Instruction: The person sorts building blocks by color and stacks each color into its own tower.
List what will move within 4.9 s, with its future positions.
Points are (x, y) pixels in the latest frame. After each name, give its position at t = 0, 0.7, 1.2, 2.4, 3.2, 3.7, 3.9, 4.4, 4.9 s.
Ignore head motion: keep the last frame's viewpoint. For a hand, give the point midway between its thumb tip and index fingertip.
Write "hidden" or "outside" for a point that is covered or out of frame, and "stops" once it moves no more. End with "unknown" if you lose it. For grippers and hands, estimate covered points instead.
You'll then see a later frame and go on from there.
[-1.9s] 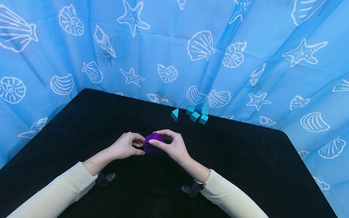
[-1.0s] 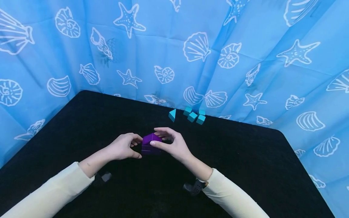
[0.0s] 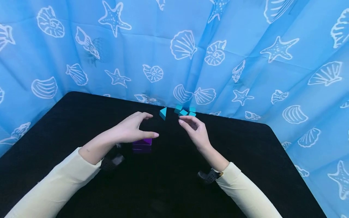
teal cube block: (192, 115) (192, 115) (192, 115) (192, 116) (192, 122) (193, 124) (194, 127) (194, 136) (191, 142)
left hand: (158, 124) (187, 117) (196, 114) (192, 119) (193, 123) (196, 124) (196, 127) (196, 136) (193, 143)
right hand: (184, 120) (203, 116) (203, 118) (197, 117) (196, 123) (199, 126) (199, 129) (199, 137) (196, 143)

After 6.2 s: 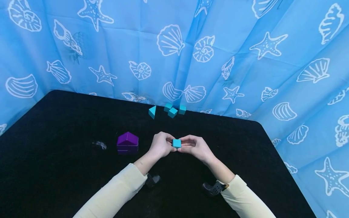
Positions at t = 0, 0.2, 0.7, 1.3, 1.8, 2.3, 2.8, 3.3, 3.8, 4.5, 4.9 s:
teal cube block: (173, 113) (173, 113) (173, 113) (173, 113) (172, 112) (171, 116) (174, 124) (179, 129) (184, 135) (185, 144) (185, 145)
right hand: (182, 145) (182, 143) (182, 126) (179, 113) (178, 112) (177, 115) (180, 124) (186, 129) (191, 135) (191, 143) (191, 144)

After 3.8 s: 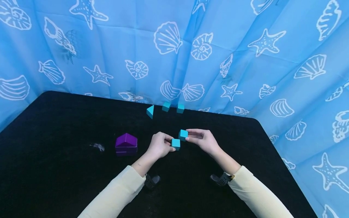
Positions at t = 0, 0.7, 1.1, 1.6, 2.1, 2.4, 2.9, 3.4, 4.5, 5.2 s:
teal cube block: (183, 135) (184, 144) stops
teal cube block: (166, 107) (166, 107) (166, 107) (166, 107) (166, 107) (166, 107) (166, 107) (165, 107) (164, 107) (167, 116)
right hand: (190, 135) (191, 143) (190, 144) (191, 137) (186, 119) (181, 114) (175, 106) (171, 105) (170, 106) (174, 115)

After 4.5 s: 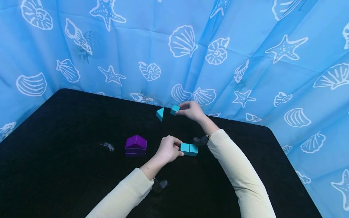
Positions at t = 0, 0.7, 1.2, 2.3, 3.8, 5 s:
teal cube block: (174, 110) (178, 119) (184, 127) (187, 144) stops
right hand: (181, 109) (185, 118) (192, 127) (194, 144) (198, 118) (196, 113)

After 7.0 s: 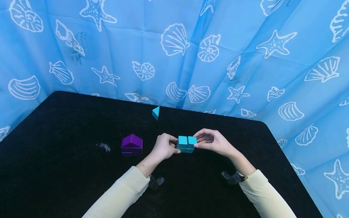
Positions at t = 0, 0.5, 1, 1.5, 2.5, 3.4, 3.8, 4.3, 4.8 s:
teal triangular block: (156, 113) (156, 113) (156, 113) (156, 113) (156, 113) (157, 112) (160, 112) (168, 110) (179, 111)
right hand: (199, 141) (199, 141) (195, 128) (184, 114) (160, 109) (158, 114) (161, 113) (167, 112) (174, 113)

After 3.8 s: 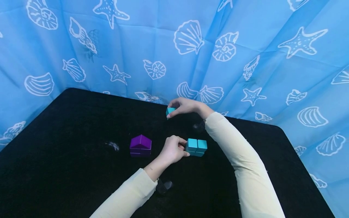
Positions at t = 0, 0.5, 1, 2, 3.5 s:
teal triangular block: (170, 112) (179, 111) (191, 112) (199, 131) (198, 142)
right hand: (171, 113) (177, 112) (184, 114) (200, 129) (201, 143)

